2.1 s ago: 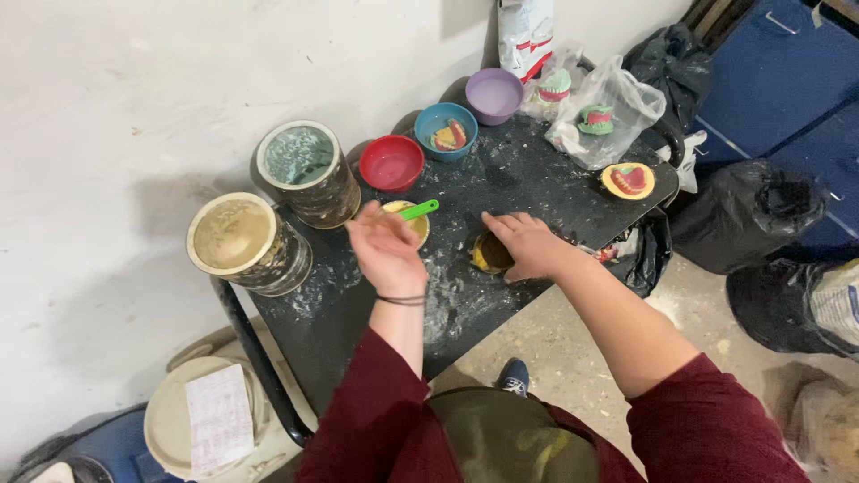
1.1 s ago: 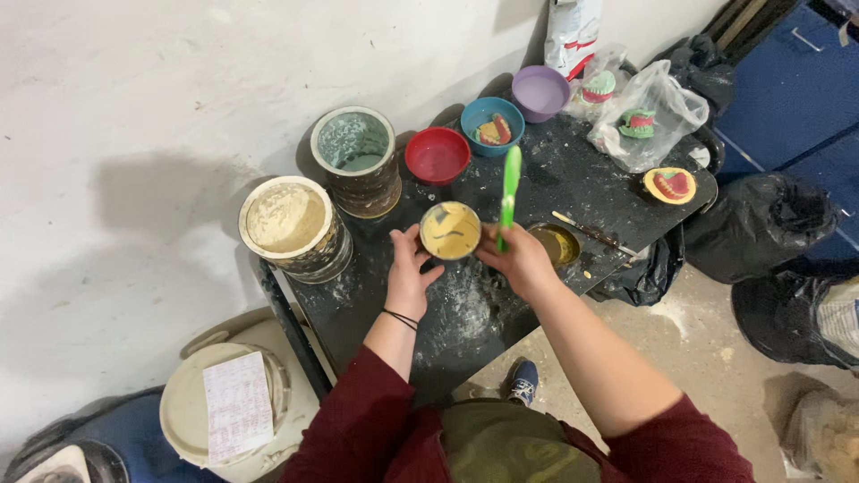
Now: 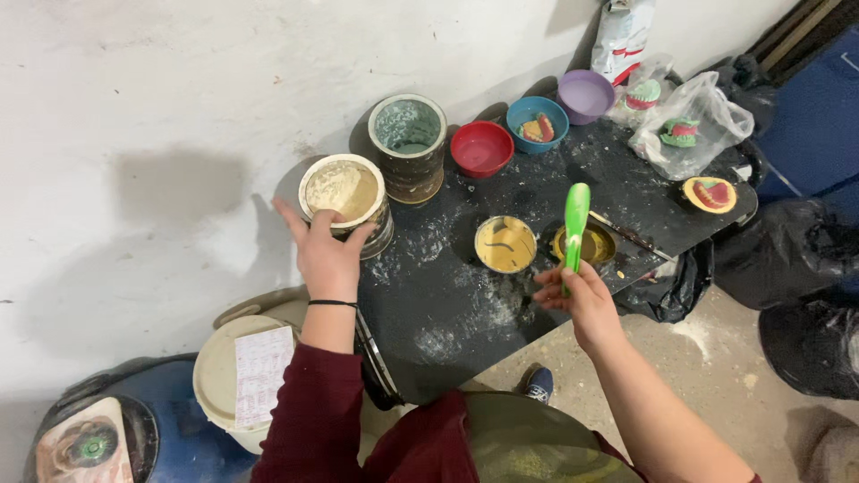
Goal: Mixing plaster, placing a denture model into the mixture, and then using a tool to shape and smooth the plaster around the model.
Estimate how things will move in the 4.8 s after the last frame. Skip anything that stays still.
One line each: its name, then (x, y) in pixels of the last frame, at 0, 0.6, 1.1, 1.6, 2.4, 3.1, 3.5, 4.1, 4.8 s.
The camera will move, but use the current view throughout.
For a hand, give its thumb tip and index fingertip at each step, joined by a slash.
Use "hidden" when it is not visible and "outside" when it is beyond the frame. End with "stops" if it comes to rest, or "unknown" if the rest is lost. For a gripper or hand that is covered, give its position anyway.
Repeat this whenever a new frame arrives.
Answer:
green spatula: (574, 236) (535, 229) (471, 236) (482, 254) (572, 221) (491, 246) (485, 248) (554, 219) (506, 232)
jar of cream plaster powder: (346, 204) (414, 236) (433, 251) (437, 250) (429, 244) (437, 249) (441, 250) (433, 241) (438, 245)
left hand: (372, 223)/(343, 223) (419, 284)/(393, 263) (441, 296)/(424, 269) (461, 294)/(448, 271) (451, 283)/(434, 262) (464, 295)/(450, 271) (466, 295)/(452, 271) (454, 282)/(436, 260) (458, 290)/(443, 265)
right hand: (565, 269)/(554, 270) (562, 254)/(566, 234) (472, 237)/(468, 230) (496, 238)/(492, 243) (602, 210)/(593, 210) (479, 247)/(474, 240) (494, 233)/(490, 236) (580, 206)/(573, 208) (513, 234)/(505, 222)

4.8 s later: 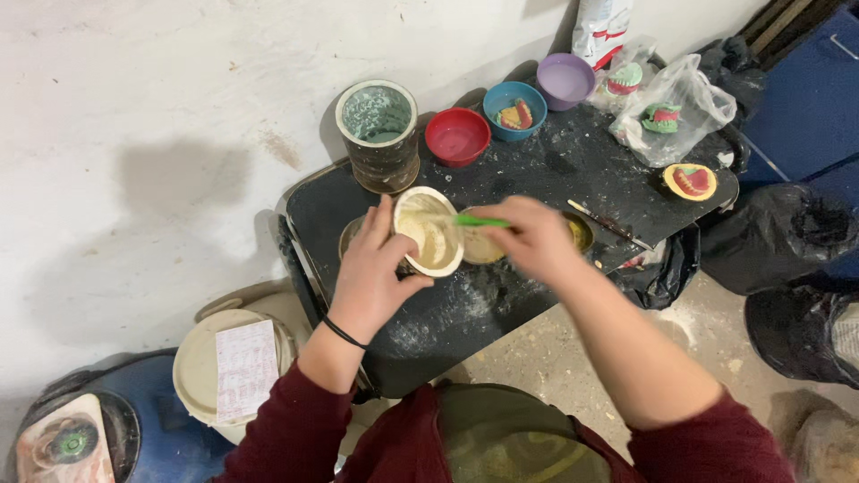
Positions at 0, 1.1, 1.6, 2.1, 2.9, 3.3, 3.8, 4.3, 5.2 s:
green spatula: (463, 220) (521, 207) (514, 225) (518, 209) (464, 235) (514, 220) (507, 236) (509, 248) (500, 263)
small metal mixing bowl: (482, 241) (482, 241) (482, 241) (482, 241) (482, 241) (482, 241) (482, 241) (480, 227) (497, 226)
jar of cream plaster powder: (412, 235) (407, 232) (407, 230) (409, 234) (410, 237) (380, 232) (316, 200) stops
left hand: (427, 281)/(410, 255) (426, 272)/(407, 249) (422, 273)/(404, 250) (426, 278)/(410, 253) (432, 283)/(415, 261) (395, 268)/(370, 251) (331, 222)/(299, 219) (443, 241)/(436, 223) (454, 231)/(459, 221)
right hand: (479, 222)/(472, 210) (548, 196)/(543, 197) (527, 230)/(523, 219) (544, 202)/(537, 196) (487, 216)/(484, 220) (535, 219)/(529, 214) (516, 233)/(517, 232) (505, 234)/(503, 239) (526, 153)/(535, 145)

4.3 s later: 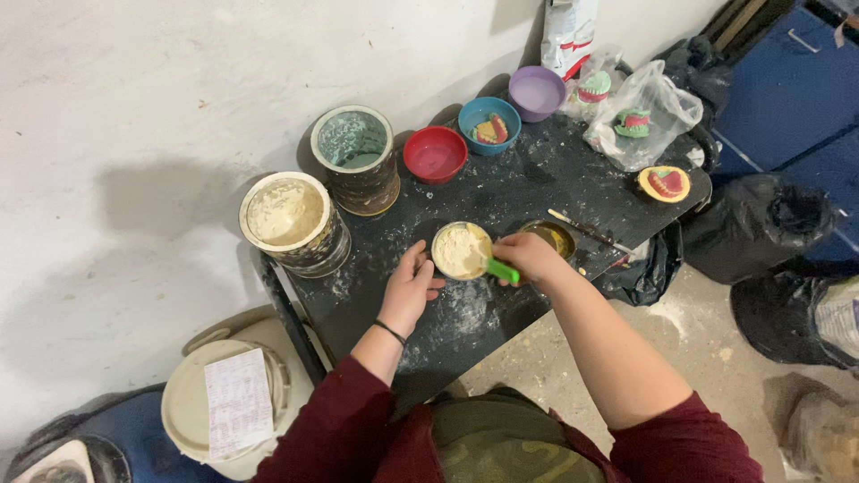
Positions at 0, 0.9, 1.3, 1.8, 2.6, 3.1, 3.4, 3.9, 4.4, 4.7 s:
green spatula: (494, 266) (486, 281) stops
small metal mixing bowl: (462, 251) (474, 254) (477, 255) stops
blue bowl with denture model: (489, 125) (502, 128) (541, 190) (538, 218) (532, 220) (532, 218) (532, 217) (529, 172) (494, 135) (494, 129)
left hand: (429, 262)/(420, 243) (439, 250)/(443, 239) (443, 247)/(450, 236) (443, 237)/(452, 228) (443, 238)/(451, 231) (446, 236)/(454, 231) (446, 237)/(455, 232) (431, 235)/(437, 228) (456, 282)/(433, 245) (485, 281)/(458, 217)
right hand: (489, 250)/(489, 254) (504, 167)/(512, 159) (543, 237)/(551, 218) (543, 264)/(554, 248) (542, 264)/(552, 250) (545, 261)/(553, 247) (544, 258)/(553, 247) (534, 207)/(544, 195) (503, 163)/(508, 153) (532, 218)/(514, 167)

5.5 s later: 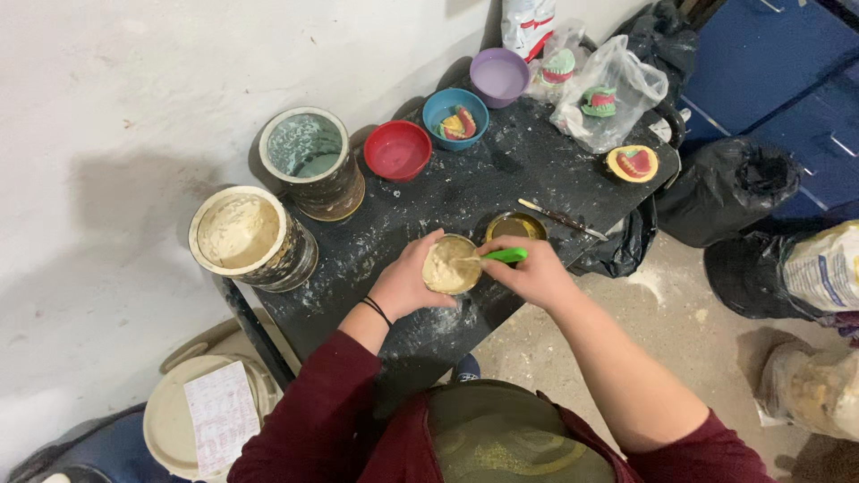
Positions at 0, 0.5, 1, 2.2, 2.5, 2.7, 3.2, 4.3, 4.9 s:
green spatula: (487, 256) (468, 265) (472, 271) (475, 269) (476, 243) (482, 263) (485, 260) (482, 243) (460, 255)
left hand: (459, 303)/(441, 229) (461, 299)/(437, 235) (459, 293)/(439, 241) (463, 293)/(437, 237) (462, 296)/(437, 241) (462, 296)/(440, 242) (461, 297)/(438, 240) (458, 302)/(432, 233) (386, 254)/(426, 232)
right hand: (484, 265)/(478, 255) (456, 276)/(452, 267) (459, 282)/(458, 275) (460, 284)/(459, 275) (462, 256)/(460, 247) (472, 275)/(469, 266) (474, 267)/(470, 264) (469, 244)/(473, 238) (487, 254)/(476, 247)

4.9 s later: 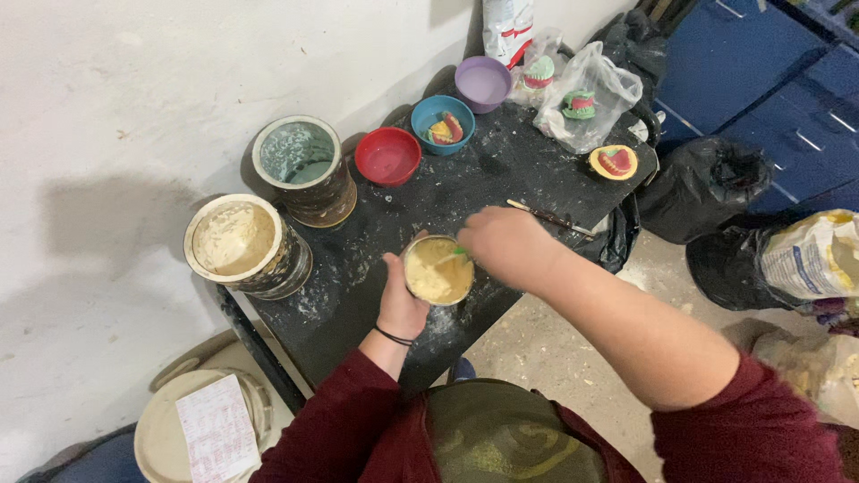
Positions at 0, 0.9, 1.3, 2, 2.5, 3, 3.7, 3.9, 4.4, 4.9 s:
green spatula: (456, 252) (463, 235) (452, 256) (469, 250) (473, 267) (471, 280) (481, 279) (470, 266) (519, 251) (555, 257)
small metal mixing bowl: (438, 270) (447, 261) (445, 257) (451, 265) (452, 266) (457, 268) (461, 276) (467, 276) (483, 256) (508, 256)
left hand: (383, 255)/(421, 233) (415, 241)/(432, 232) (409, 239)/(422, 223) (416, 242)/(444, 239) (418, 240)/(440, 240) (431, 244)/(449, 242) (429, 251)/(452, 247) (438, 249)/(460, 248) (446, 235)/(471, 233) (468, 230)/(487, 225)
right hand: (482, 250)/(471, 245) (491, 231)/(493, 229) (472, 249)/(481, 256) (494, 244)/(500, 254) (503, 269)/(511, 279) (489, 278)/(500, 290) (516, 276)/(516, 296) (494, 270)/(500, 284) (534, 249)/(535, 241) (595, 254)/(569, 254)

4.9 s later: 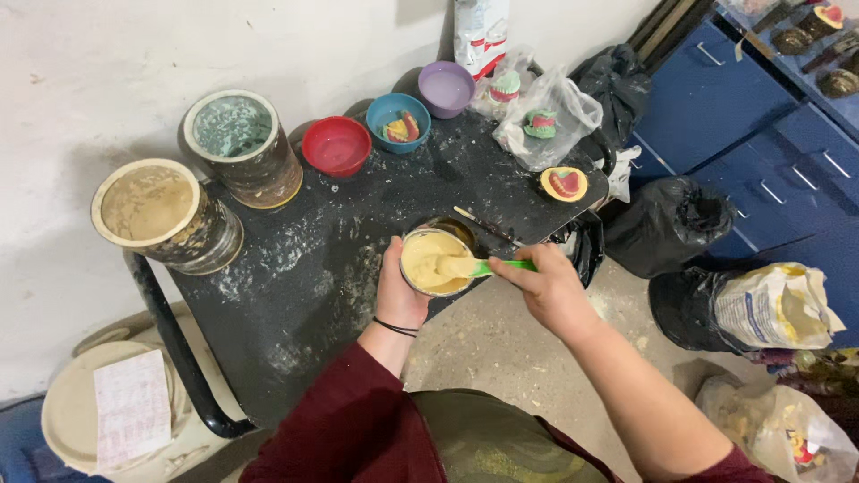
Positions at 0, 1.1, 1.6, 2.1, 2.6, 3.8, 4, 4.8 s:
green spatula: (483, 268) (410, 239) (423, 219) (439, 249) (427, 250) (433, 229) (432, 245) (433, 228)
small metal mixing bowl: (438, 262) (433, 254) (447, 251) (422, 236) (420, 240) (430, 239) (421, 235) (430, 239)
left hand: (399, 230)/(423, 228) (393, 205)/(438, 217) (419, 218)/(443, 216) (397, 214)/(395, 201) (389, 211)/(404, 206) (402, 210)/(422, 212) (395, 206)/(411, 208) (402, 208)/(423, 213)
right hand: (523, 270)/(496, 266) (436, 227)/(421, 222) (444, 202)/(449, 195) (474, 253)/(479, 265) (460, 251)/(464, 263) (462, 225)/(464, 237) (465, 248)/(466, 257) (465, 229)/(464, 236)

